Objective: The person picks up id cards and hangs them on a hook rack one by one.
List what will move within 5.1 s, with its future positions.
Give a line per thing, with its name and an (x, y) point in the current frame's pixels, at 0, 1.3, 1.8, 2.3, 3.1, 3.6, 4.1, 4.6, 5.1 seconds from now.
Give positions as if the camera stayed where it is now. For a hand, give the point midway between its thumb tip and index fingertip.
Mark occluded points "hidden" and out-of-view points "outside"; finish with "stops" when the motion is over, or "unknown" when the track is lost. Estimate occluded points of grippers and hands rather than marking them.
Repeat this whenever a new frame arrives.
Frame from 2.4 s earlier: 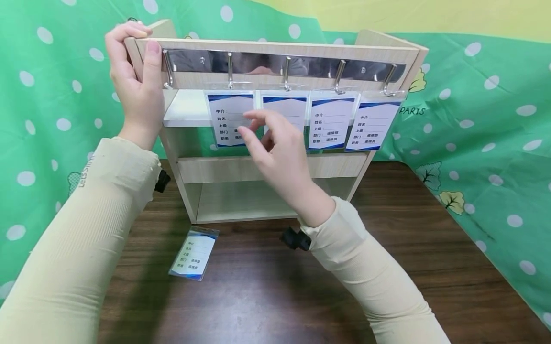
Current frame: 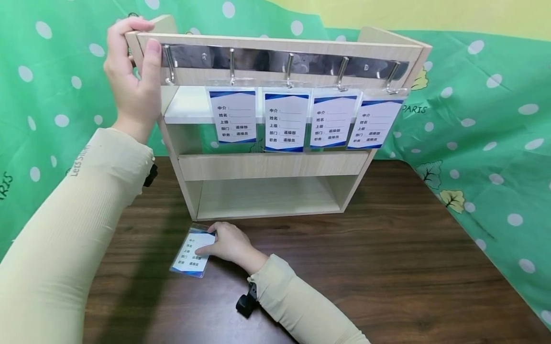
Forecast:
blue and white ID card in clear sleeve: (193, 252) (203, 268) (205, 266) (206, 260) (200, 253) (198, 235) (202, 229) (205, 217) (208, 215)
right hand: (209, 243) (220, 255) (219, 251) (218, 239) (208, 229) (207, 217) (212, 203) (213, 190) (210, 188)

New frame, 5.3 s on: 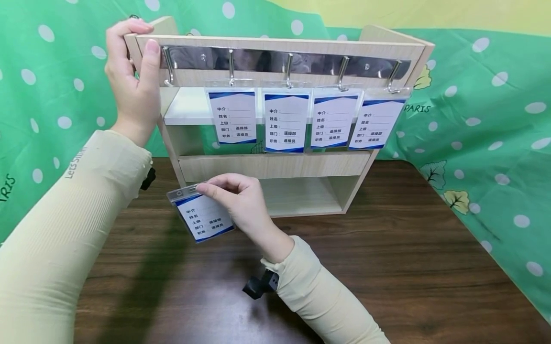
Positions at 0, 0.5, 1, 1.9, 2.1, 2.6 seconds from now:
blue and white ID card in clear sleeve: (202, 212) (196, 197) (197, 165) (182, 119) (180, 117) (181, 123)
right hand: (208, 188) (208, 173) (215, 139) (183, 85) (181, 79) (178, 76)

